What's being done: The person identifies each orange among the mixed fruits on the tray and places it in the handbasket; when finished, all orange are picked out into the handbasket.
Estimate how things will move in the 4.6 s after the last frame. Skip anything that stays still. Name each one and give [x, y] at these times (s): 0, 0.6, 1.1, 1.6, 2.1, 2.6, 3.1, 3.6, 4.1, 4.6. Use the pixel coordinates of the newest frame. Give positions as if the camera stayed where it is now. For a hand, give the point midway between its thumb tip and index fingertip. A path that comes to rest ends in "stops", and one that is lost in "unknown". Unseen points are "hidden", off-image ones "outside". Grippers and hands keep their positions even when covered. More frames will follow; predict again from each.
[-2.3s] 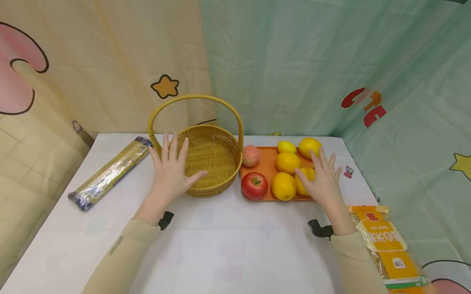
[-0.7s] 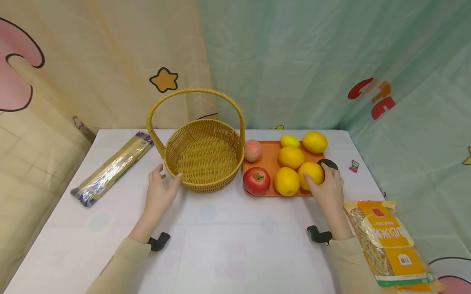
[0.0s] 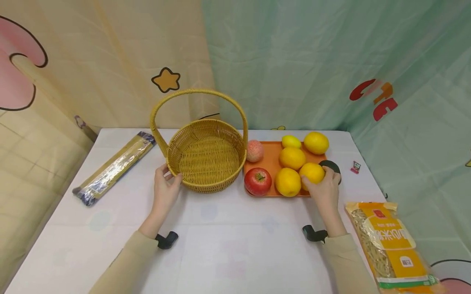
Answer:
orange: [312, 176] [309, 158] [219, 159] [194, 161] stops
right hand: [315, 172] [309, 156] [217, 156] [189, 160] [186, 160] [218, 159] [281, 167] [300, 173] [297, 176] [298, 178]

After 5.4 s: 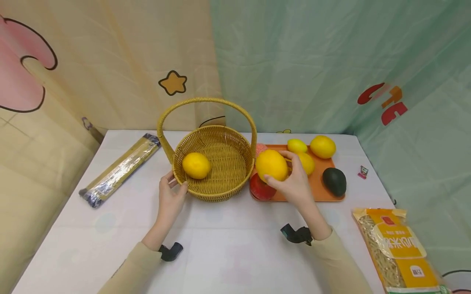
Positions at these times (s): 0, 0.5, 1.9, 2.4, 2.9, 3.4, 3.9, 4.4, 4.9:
orange: [272, 167] [228, 169] [210, 178] stops
right hand: [272, 165] [226, 169] [208, 172] [263, 159] [302, 155] [303, 156] [297, 159] stops

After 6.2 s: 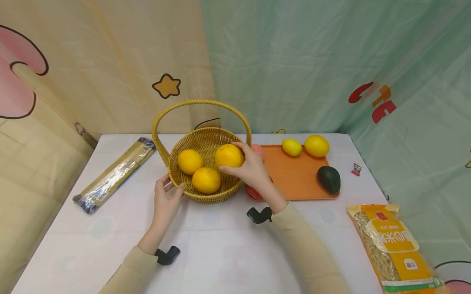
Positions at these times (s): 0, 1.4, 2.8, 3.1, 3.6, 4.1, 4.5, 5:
orange: [230, 158] [218, 155] stops
right hand: [225, 155] [215, 151] [299, 145] [316, 141] [317, 139] [316, 144] stops

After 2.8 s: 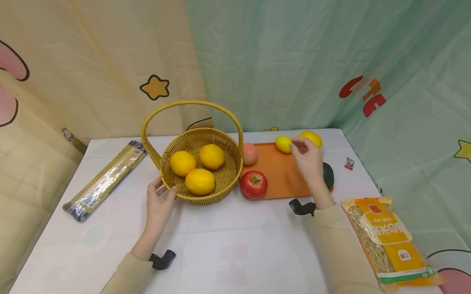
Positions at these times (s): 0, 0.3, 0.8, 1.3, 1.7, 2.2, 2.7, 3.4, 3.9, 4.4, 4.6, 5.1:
orange: [310, 140] [310, 140] [308, 142] [308, 141] [307, 142] [308, 141] [304, 138] [263, 157] [232, 163] [223, 162] [222, 163] [221, 166]
right hand: [291, 142] [308, 138] [310, 136] [309, 140] [307, 141] [310, 140] [307, 135] [264, 155] [232, 160] [221, 159] [219, 161] [218, 165]

